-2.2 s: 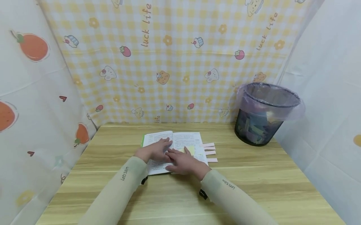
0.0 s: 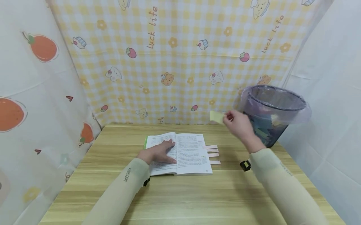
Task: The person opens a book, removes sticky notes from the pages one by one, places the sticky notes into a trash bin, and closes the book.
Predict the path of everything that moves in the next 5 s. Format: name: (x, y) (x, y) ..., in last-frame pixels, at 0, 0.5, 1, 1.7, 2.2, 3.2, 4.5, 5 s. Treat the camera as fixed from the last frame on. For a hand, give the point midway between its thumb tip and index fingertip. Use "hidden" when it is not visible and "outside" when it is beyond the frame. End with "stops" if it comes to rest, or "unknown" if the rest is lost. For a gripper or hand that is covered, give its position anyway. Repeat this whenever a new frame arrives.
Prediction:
yellow square sticky note: (217, 117) (259, 94) (275, 91) hidden hidden hidden hidden hidden
pink sticky note strip: (212, 147) (212, 147) (212, 147) (212, 147) (212, 147) (213, 149) (235, 107) (272, 93)
right hand: (224, 118) (267, 95) (284, 93) (249, 103) (218, 139) (216, 150) (243, 108) (283, 97)

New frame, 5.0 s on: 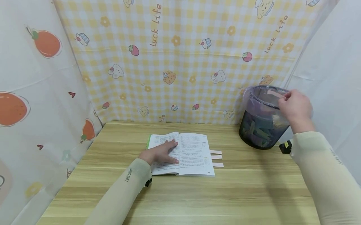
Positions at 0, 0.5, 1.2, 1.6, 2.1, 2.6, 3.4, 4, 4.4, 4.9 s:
right hand: (285, 98) (269, 99) (210, 144) (203, 153) (203, 152) (205, 135) unknown

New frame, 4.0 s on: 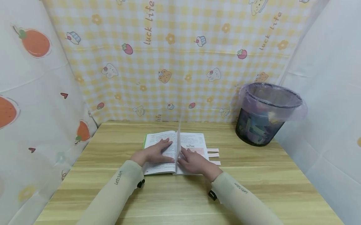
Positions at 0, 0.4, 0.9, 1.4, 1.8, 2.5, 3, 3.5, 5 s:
left hand: (170, 151) (154, 154) (143, 146) (169, 150) (173, 151) stops
right hand: (175, 152) (171, 154) (166, 159) (166, 159) (166, 158) (167, 159) (192, 147) (200, 149) unknown

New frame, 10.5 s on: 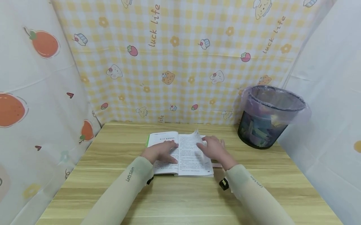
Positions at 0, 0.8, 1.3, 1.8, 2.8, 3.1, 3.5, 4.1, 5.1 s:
left hand: (176, 154) (176, 155) (175, 154) (154, 152) (174, 150) stops

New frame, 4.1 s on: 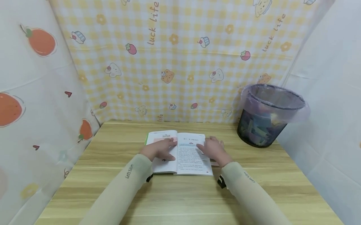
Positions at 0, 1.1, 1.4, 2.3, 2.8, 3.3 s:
right hand: (199, 144) (201, 139) (200, 143) (203, 148) stops

